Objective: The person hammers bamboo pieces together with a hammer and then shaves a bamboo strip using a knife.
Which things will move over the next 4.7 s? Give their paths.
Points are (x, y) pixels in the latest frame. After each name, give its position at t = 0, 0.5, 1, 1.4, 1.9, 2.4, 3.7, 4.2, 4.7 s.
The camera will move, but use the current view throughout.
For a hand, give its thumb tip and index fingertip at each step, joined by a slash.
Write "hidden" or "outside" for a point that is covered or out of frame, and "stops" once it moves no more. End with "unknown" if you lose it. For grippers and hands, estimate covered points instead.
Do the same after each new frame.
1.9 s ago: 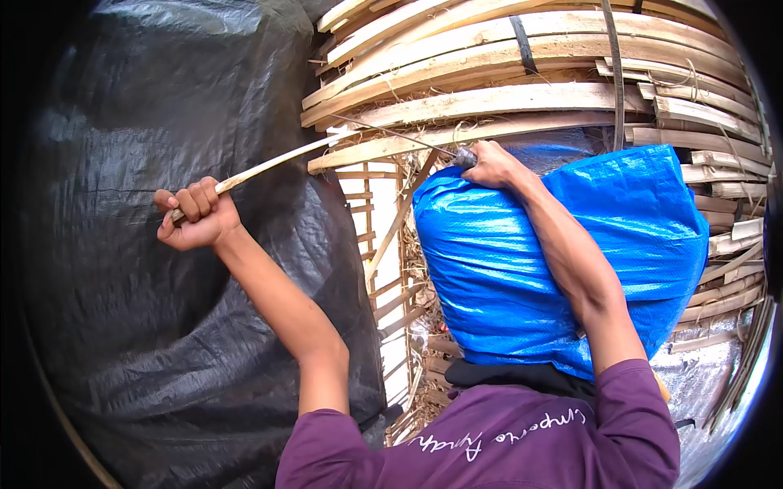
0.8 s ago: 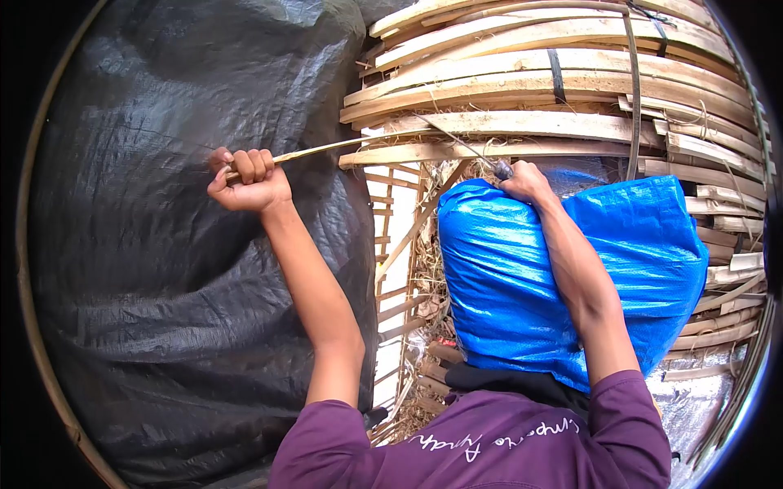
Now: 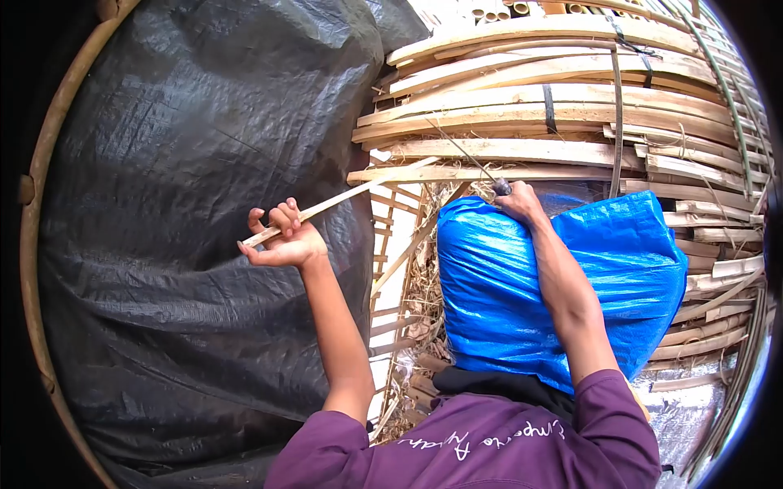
short pale bamboo strip: (345, 196) (490, 270) (507, 258) (515, 263) (512, 256) (415, 174) (365, 121) (356, 119) (346, 128)
long knife with dark handle: (475, 161) (515, 127) (542, 137) (524, 138) (515, 135) (556, 143) (384, 131) (465, 158) (447, 155)
left hand: (240, 245)/(266, 209) (483, 401)/(500, 351) (508, 291)/(508, 254) (502, 150)/(495, 154) (493, 142)/(505, 151) (295, 85)/(322, 86) (272, 99)/(262, 90) (262, 104)/(264, 101) (256, 122)/(265, 127)
right hand: (497, 198)/(506, 197) (512, 162)/(508, 173) (522, 163)/(514, 165) (511, 165)/(512, 175) (508, 160)/(503, 167) (538, 159)/(536, 165) (429, 186)/(437, 181) (489, 194)/(498, 195) (478, 199)/(484, 199)

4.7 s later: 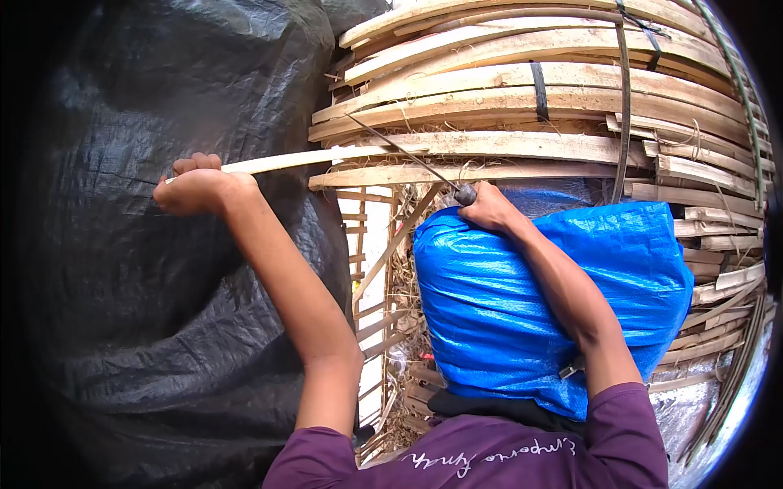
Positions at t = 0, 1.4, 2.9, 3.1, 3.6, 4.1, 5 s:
short pale bamboo strip: (281, 161) (284, 165) (293, 170) (292, 176) (293, 169) (295, 162) (299, 166)
long knife with dark handle: (418, 160) (378, 169) (445, 165) (413, 168) (436, 167) (441, 167) (432, 157)
left hand: (168, 184)/(180, 188) (174, 186)/(184, 190) (174, 202)/(183, 205) (177, 209)/(186, 210) (174, 206)/(182, 191) (172, 196)/(182, 186) (162, 190)/(171, 161)

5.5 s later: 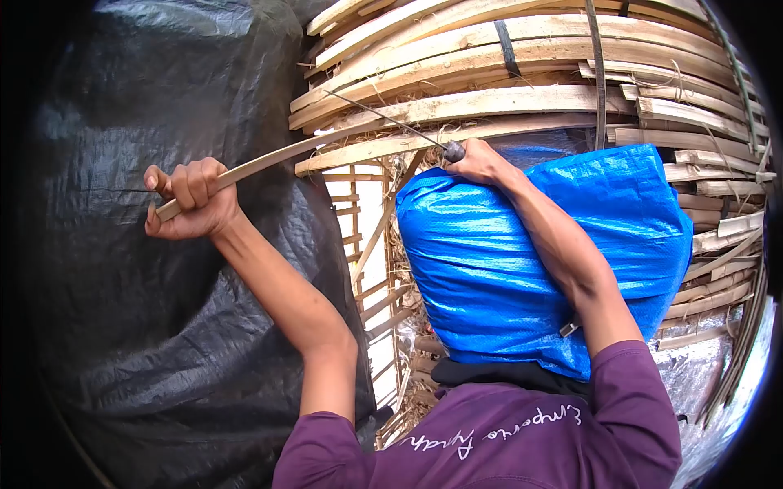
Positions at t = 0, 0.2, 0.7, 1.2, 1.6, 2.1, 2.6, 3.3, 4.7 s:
short pale bamboo strip: (272, 159) (270, 147) (271, 143) (266, 145) (263, 150) (263, 155) (263, 154) (265, 159) (253, 126)
long knife with dark handle: (401, 125) (379, 127) (410, 121) (417, 124) (430, 125) (429, 128) (430, 126) (431, 128) (396, 127)
left hand: (149, 216)/(148, 181) (148, 198)/(149, 164) (144, 194)/(149, 158) (143, 194)/(146, 153) (141, 193)/(146, 148) (148, 194)/(153, 166) (145, 192)/(152, 162) (158, 204)/(159, 187) (136, 151)/(147, 127)
right hand: (447, 169)/(455, 168) (435, 169)/(444, 166) (455, 165)/(468, 166) (458, 167)/(473, 169) (464, 169)/(475, 173) (466, 168)/(477, 168) (463, 171)/(472, 173) (470, 171)/(480, 169) (446, 170)/(453, 169)

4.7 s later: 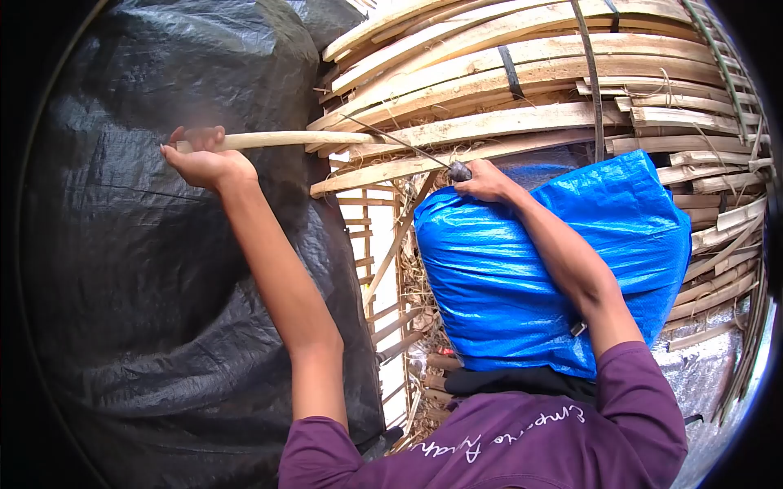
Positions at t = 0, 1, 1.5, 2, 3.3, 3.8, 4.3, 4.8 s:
short pale bamboo strip: (284, 138) (277, 170) (284, 171) (289, 168) (283, 186) (277, 188) (272, 190) (285, 189)
long knife with dark handle: (411, 148) (393, 156) (395, 156) (397, 156) (410, 165) (405, 169) (400, 174) (411, 165)
left hand: (169, 149)/(182, 128) (185, 196)/(193, 188) (190, 201)/(197, 191) (188, 200)/(194, 181) (194, 223)/(202, 219) (194, 228)/(208, 226) (191, 234)/(209, 224) (195, 240)/(212, 231)

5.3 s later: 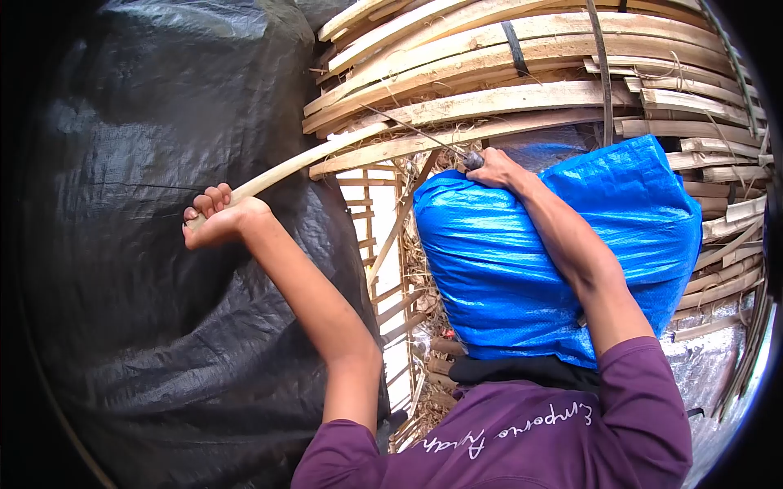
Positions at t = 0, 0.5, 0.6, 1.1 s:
long knife with dark handle: (428, 137) (424, 132) (418, 134) (413, 132)
left hand: (184, 221)/(197, 213) (182, 214)/(197, 209) (180, 214)/(197, 208) (177, 205)/(195, 198)

